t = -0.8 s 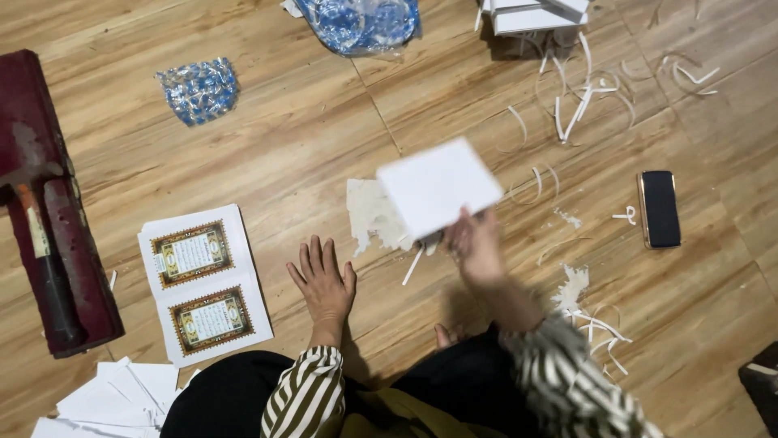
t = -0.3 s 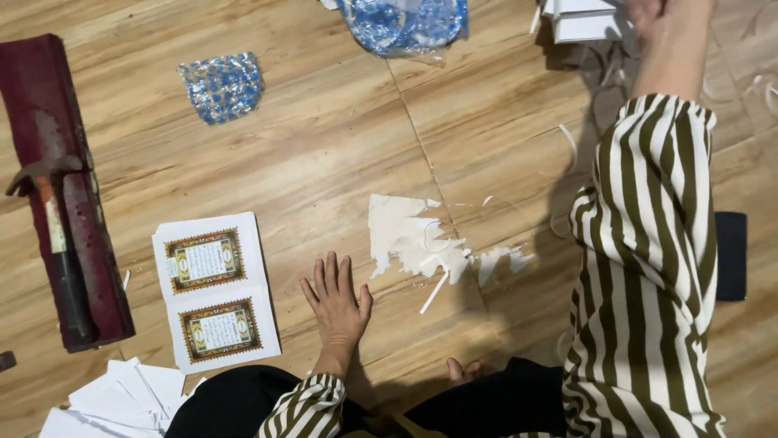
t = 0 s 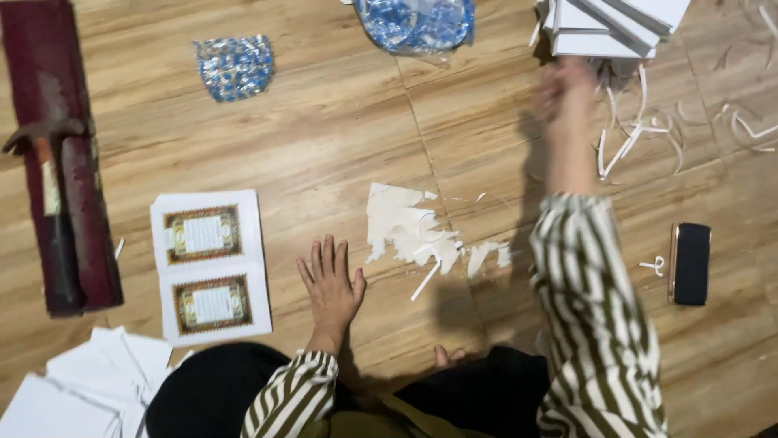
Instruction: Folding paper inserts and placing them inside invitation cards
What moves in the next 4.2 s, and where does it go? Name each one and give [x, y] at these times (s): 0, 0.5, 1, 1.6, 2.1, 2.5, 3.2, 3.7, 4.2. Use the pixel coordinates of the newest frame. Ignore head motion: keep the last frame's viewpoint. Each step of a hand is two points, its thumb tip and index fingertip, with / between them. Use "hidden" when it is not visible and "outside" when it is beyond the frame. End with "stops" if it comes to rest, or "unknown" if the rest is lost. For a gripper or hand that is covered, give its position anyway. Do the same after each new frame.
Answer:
open paper inserts with ornate printed frames: [210, 266] [222, 246] [259, 242] [281, 294] [334, 339] [356, 353] outside outside outside
left hand: [361, 269]/[342, 239] [204, 259]/[174, 256] [235, 270]/[222, 268] [287, 315]/[266, 295] [302, 402]/[284, 376] [315, 426]/[293, 392] outside outside outside
right hand: [573, 64]/[559, 64] [281, 245]/[289, 232] [291, 233]/[312, 220] [324, 282]/[334, 259] [373, 318]/[358, 306] [387, 331]/[389, 314] outside/[437, 433] outside outside

